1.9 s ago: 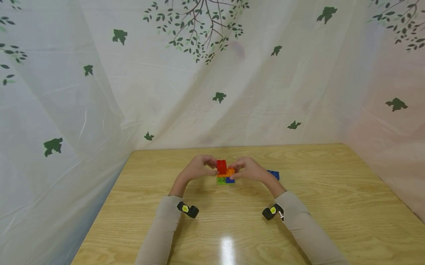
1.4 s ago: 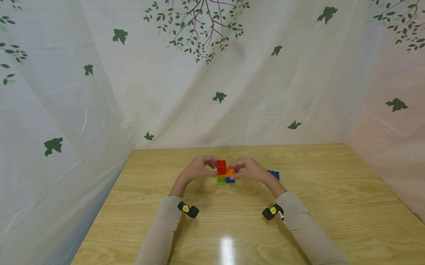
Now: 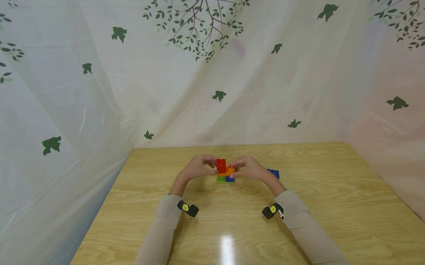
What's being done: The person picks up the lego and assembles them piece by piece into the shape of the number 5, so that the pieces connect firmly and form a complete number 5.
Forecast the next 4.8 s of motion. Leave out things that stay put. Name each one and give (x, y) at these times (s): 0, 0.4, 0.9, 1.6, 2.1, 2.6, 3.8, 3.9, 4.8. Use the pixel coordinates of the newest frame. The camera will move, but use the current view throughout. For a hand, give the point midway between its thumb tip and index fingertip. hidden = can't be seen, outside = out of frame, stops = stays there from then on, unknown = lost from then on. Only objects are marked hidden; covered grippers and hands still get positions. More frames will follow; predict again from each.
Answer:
red square lego brick: (221, 166) (221, 166) (221, 167) (218, 171) (227, 180) (265, 249) hidden hidden hidden
left hand: (220, 168) (220, 169) (220, 169) (218, 171) (220, 170) (222, 168) (248, 184) (253, 190) outside

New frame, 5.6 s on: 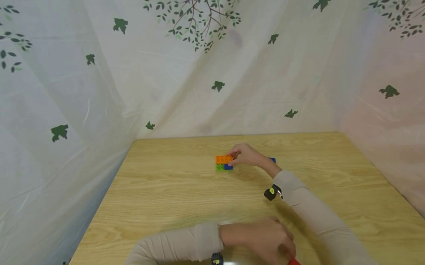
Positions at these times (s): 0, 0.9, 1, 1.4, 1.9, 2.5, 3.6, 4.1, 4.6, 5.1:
red square lego brick: (294, 262) (284, 244) (281, 238) (270, 207) (248, 169) (226, 149) (219, 153) stops
left hand: (289, 263) (281, 244) (279, 237) (269, 207) (247, 171) (226, 152) (220, 155) stops

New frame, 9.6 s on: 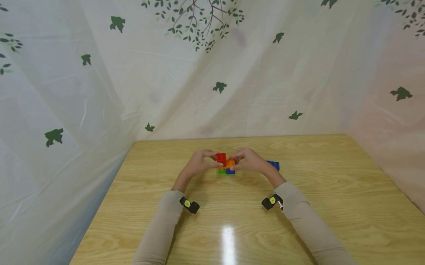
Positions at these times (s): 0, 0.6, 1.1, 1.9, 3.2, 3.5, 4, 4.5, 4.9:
long blue lego brick: (274, 165) (274, 165) (274, 165) (269, 166) (235, 152) (227, 152) (224, 153) stops
right hand: (229, 165) (236, 159) (255, 158) (270, 166) (237, 150) (229, 150) (224, 151) stops

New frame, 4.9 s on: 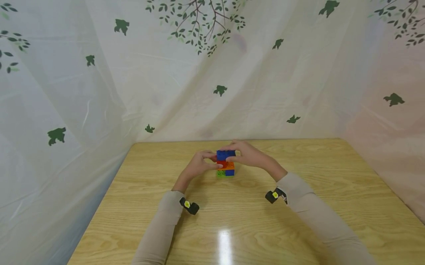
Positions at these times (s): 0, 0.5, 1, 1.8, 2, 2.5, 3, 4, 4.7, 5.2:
right hand: (224, 156) (224, 156) (224, 156) (224, 157) (224, 157) (224, 156) (224, 156) (223, 156) (228, 156) (232, 163)

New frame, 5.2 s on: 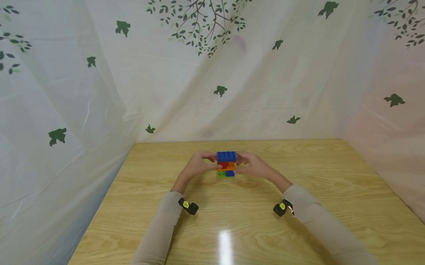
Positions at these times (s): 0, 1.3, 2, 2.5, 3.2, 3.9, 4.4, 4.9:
green, blue and orange lego stack: (226, 171) (227, 171) (231, 175) (231, 178) stops
right hand: (232, 163) (234, 167) (237, 169) (238, 172) stops

